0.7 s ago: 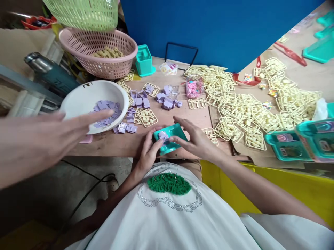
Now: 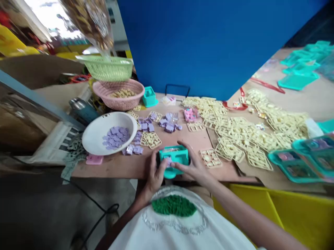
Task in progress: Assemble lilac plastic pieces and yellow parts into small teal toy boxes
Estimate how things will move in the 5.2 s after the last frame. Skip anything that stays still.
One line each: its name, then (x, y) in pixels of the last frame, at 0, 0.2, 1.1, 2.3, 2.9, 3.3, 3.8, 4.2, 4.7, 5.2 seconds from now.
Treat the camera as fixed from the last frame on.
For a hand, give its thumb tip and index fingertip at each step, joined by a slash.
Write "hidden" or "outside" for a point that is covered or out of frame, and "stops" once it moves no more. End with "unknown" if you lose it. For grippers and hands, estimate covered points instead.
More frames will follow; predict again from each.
teal toy box: (174, 160) (175, 162) (173, 161) (172, 159) (173, 156) (171, 152) stops
lilac plastic block: (168, 162) (168, 164) (167, 161) (166, 159) (166, 155) stops
tiny pink knob: hidden hidden hidden hidden hidden hidden (186, 146) (175, 155) (170, 154) (173, 156)
left hand: (165, 157)/(162, 150) (165, 160)/(163, 149) (167, 161)/(163, 149) (163, 158)/(160, 149) (162, 154)/(159, 148) (161, 149)/(159, 146) (163, 154)/(159, 144) (172, 158)/(172, 154) (170, 156)/(171, 155) (175, 165)/(160, 146)
right hand: (170, 163)/(176, 141) (170, 164)/(176, 140) (171, 160)/(175, 143) (168, 160)/(175, 141) (189, 145)/(186, 141) (187, 147)/(188, 148) (185, 146)/(185, 145) (175, 159)/(174, 155) (170, 155)/(173, 159) (175, 156)/(177, 159)

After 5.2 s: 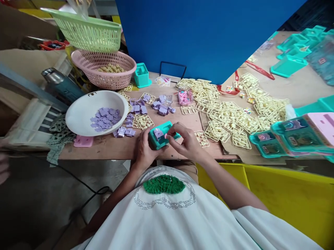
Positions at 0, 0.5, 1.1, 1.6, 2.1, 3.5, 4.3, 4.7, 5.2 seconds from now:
teal toy box: (163, 135) (163, 138) (165, 138) (166, 139) (165, 139) (168, 140) (168, 141) (169, 141) (166, 143)
lilac plastic block: (159, 134) (163, 140) (167, 140) (167, 141) (167, 141) (164, 138) (169, 143) (171, 144) (169, 148)
tiny pink knob: (165, 136) (169, 141) (172, 142) (172, 142) (175, 142) (173, 137) (176, 144) (176, 146) (174, 150)
left hand: (167, 145)/(153, 127) (168, 149)/(160, 130) (169, 149)/(162, 130) (170, 149)/(163, 131) (167, 150)/(162, 131) (171, 149)/(160, 130) (173, 152)/(171, 137) (173, 152)/(173, 137) (171, 154)/(163, 131)
right hand: (168, 136)/(170, 139) (171, 142)/(172, 144) (175, 142)/(176, 146) (174, 142)/(175, 148) (179, 140)/(180, 145) (171, 138)/(176, 141) (178, 144)/(179, 148) (179, 145)/(180, 150) (176, 150)/(177, 155)

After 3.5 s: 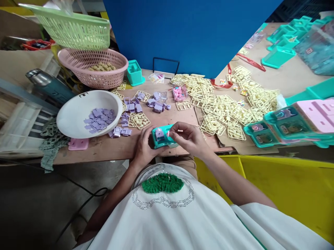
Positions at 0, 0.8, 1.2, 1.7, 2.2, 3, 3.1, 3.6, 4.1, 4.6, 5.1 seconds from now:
teal toy box: (164, 137) (164, 138) (165, 138) (162, 140) (161, 137) (161, 130) stops
lilac plastic block: (160, 135) (167, 139) (169, 140) (168, 144) (165, 145) (169, 136) (168, 137) (171, 136) (171, 136) (171, 136) (170, 139)
tiny pink knob: (169, 133) (172, 140) (172, 142) (170, 146) hidden hidden hidden hidden hidden (174, 131) (174, 131)
left hand: (168, 145)/(156, 127) (169, 148)/(167, 133) (170, 148)/(169, 134) (168, 151)/(159, 128) (166, 145)/(154, 149) (164, 145)/(169, 119) (164, 145)/(167, 118) (165, 141)/(167, 121) (165, 140)/(167, 121) (165, 144)/(167, 121) (162, 144)/(165, 118)
right hand: (167, 134)/(172, 137) (174, 140)/(175, 144) (175, 141)/(176, 146) (173, 146)/(173, 151) (169, 148)/(168, 152) (177, 131)/(174, 133) (177, 131)/(174, 133) (174, 141)/(170, 133) (169, 139)/(165, 141) (169, 143)/(167, 132) (166, 143)/(164, 139)

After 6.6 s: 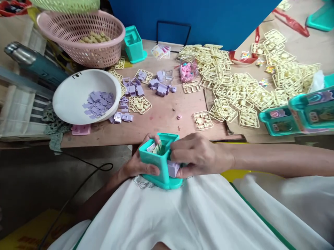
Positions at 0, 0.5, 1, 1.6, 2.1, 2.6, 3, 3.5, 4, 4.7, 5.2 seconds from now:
teal toy box: (161, 160) (164, 159) (158, 141) (153, 125) (153, 126) (161, 122) (162, 120) stops
lilac plastic block: (174, 168) (181, 170) (182, 106) (184, 102) (184, 102) (184, 102) (184, 102) (184, 102) (184, 102) (182, 103) (177, 100)
right hand: (172, 177)/(178, 169) (179, 177)/(192, 175) (183, 108)/(182, 103) (158, 124)/(163, 131) (155, 125)/(159, 131) (163, 135)/(157, 106) (164, 132)/(159, 106) (165, 133)/(158, 109) (165, 132)/(158, 107) (182, 102)/(178, 100) (177, 101)/(174, 97)

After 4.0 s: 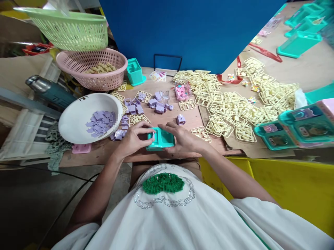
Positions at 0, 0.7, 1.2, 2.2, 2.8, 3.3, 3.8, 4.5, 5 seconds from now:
lilac plastic block: (181, 120) (179, 120) (174, 119) (156, 137) (154, 137) hidden hidden hidden (155, 135)
left hand: (153, 138)/(157, 134) (159, 146)/(146, 124) (164, 146)/(150, 126) stops
right hand: (164, 149)/(157, 125) (179, 119)/(175, 118) (174, 120)/(171, 116) (154, 137)/(148, 135) (154, 137)/(150, 138) (155, 138)/(150, 143) (151, 137)/(153, 142) (156, 138)/(151, 142) (162, 134)/(152, 125)

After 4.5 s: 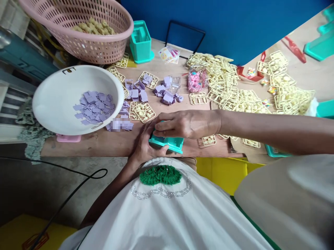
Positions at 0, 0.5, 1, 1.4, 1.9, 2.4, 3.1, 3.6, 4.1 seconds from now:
bunch of lilac plastic pieces: (168, 92) (168, 92) (168, 92) (168, 92) (168, 92) (166, 92) (171, 90) (149, 104) (162, 98)
left hand: (166, 146)/(158, 121) (173, 146)/(158, 118) (175, 147)/(158, 119) (175, 148)/(158, 119) (171, 144)/(159, 120) (173, 149)/(157, 120) (156, 111)/(152, 99) (148, 103)/(151, 91) (169, 90)/(165, 85)
right hand: (165, 138)/(157, 139) (173, 133)/(162, 120) (167, 140)/(160, 133) (169, 140)/(161, 131) (167, 143)/(160, 132) (174, 100)/(170, 95) (184, 88)/(171, 88) (158, 93)/(155, 91) (168, 79)/(171, 87)

